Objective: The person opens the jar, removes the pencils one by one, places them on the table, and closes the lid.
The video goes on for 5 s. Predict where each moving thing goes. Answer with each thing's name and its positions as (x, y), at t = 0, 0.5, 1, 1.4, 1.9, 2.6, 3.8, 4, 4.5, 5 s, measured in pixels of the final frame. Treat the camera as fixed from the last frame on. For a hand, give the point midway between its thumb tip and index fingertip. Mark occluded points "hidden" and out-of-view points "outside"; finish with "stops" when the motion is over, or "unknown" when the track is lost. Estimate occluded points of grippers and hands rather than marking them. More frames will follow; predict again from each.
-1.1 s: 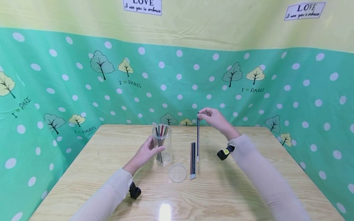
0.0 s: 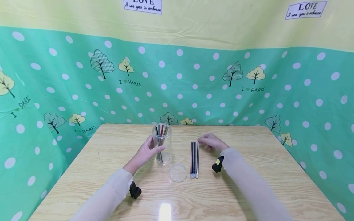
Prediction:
right hand: (196, 142) (195, 145) (194, 145) (194, 145) (194, 145) (195, 142) (171, 124) (165, 123) (157, 125) (154, 128)

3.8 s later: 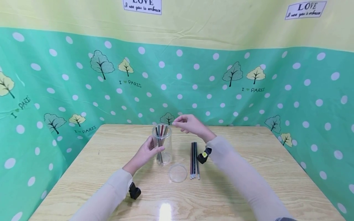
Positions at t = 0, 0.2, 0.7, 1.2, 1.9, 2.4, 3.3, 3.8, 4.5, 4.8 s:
black striped pencil: (159, 145) (159, 145) (159, 145) (159, 145) (159, 145) (160, 144) (160, 137) (162, 128) (172, 113) (180, 108)
right hand: (171, 124) (165, 123) (157, 125) (154, 129) (153, 130) (154, 129) (160, 113) (165, 103) (181, 87) (188, 85)

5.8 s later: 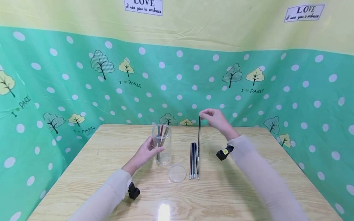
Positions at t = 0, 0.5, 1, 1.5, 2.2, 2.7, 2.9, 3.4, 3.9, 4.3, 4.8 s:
black striped pencil: (199, 139) (201, 156) (200, 161) stops
right hand: (197, 114) (198, 133) (197, 142) (197, 145) (196, 146) (196, 146) (196, 145) (196, 140) (191, 129) (178, 125) (161, 124)

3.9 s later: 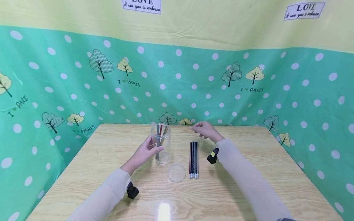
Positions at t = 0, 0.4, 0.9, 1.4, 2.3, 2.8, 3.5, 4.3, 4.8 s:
green pencil: (158, 142) (158, 142) (158, 142) (158, 142) (158, 143) (158, 143) (158, 140) (160, 132) (160, 129)
right hand: (190, 129) (178, 124) (160, 123) (155, 126) (154, 126) (154, 126) (155, 121) (158, 112) (160, 108)

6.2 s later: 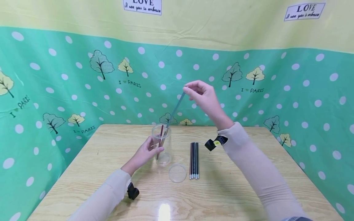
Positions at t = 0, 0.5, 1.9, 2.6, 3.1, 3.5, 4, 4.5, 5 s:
green pencil: (175, 110) (189, 110) (203, 148) (203, 158) (202, 160) (201, 161) stops
right hand: (182, 87) (194, 85) (203, 125) (202, 138) (200, 141) (199, 143) stops

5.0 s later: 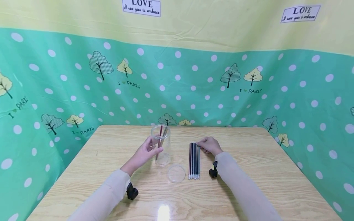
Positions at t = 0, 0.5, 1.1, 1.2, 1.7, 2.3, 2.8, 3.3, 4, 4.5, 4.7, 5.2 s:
right hand: (196, 146) (196, 146) (197, 143) (197, 142) (189, 130) (168, 124) (160, 125) (158, 127) (160, 126) stops

